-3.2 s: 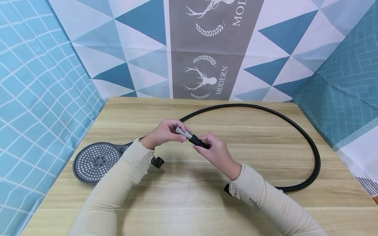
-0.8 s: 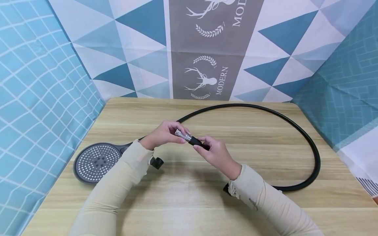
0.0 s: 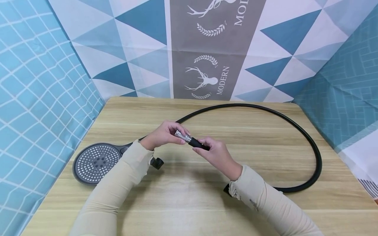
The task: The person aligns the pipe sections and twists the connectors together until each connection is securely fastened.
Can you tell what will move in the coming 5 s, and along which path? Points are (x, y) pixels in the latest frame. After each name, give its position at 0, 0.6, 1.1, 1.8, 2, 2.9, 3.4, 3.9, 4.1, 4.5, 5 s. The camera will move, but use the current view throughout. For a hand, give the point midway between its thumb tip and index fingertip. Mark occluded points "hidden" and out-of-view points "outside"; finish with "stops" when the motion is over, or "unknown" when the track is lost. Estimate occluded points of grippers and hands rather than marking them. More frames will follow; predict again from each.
silver metal pipe connector: (182, 136) (183, 137) (182, 137) (181, 135) (180, 135) (181, 136) (182, 134) (188, 136) (188, 139) (188, 143) (191, 145)
left hand: (181, 140) (181, 141) (181, 141) (181, 139) (181, 139) (181, 140) (183, 138) (185, 138) (185, 141) (184, 146) (187, 149)
right hand: (192, 148) (191, 148) (192, 149) (190, 146) (190, 146) (190, 148) (192, 147) (196, 149) (196, 150) (194, 156) (198, 156)

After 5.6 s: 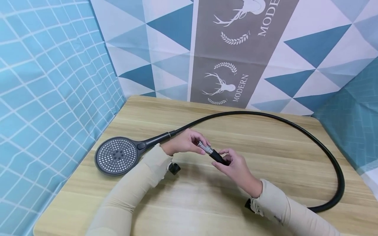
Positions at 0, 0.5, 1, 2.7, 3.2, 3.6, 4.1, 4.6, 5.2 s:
silver metal pipe connector: (206, 147) (206, 149) (205, 149) hidden (206, 132) (205, 134) stops
right hand: (214, 161) (214, 161) (214, 163) (214, 149) (213, 146) (212, 147) (211, 145) stops

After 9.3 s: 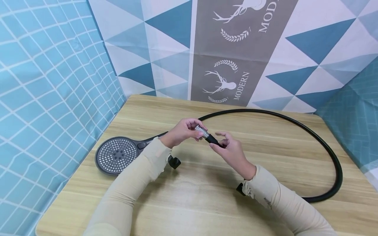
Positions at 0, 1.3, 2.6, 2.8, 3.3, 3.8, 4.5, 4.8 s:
right hand: (210, 141) (209, 145) (211, 148) stops

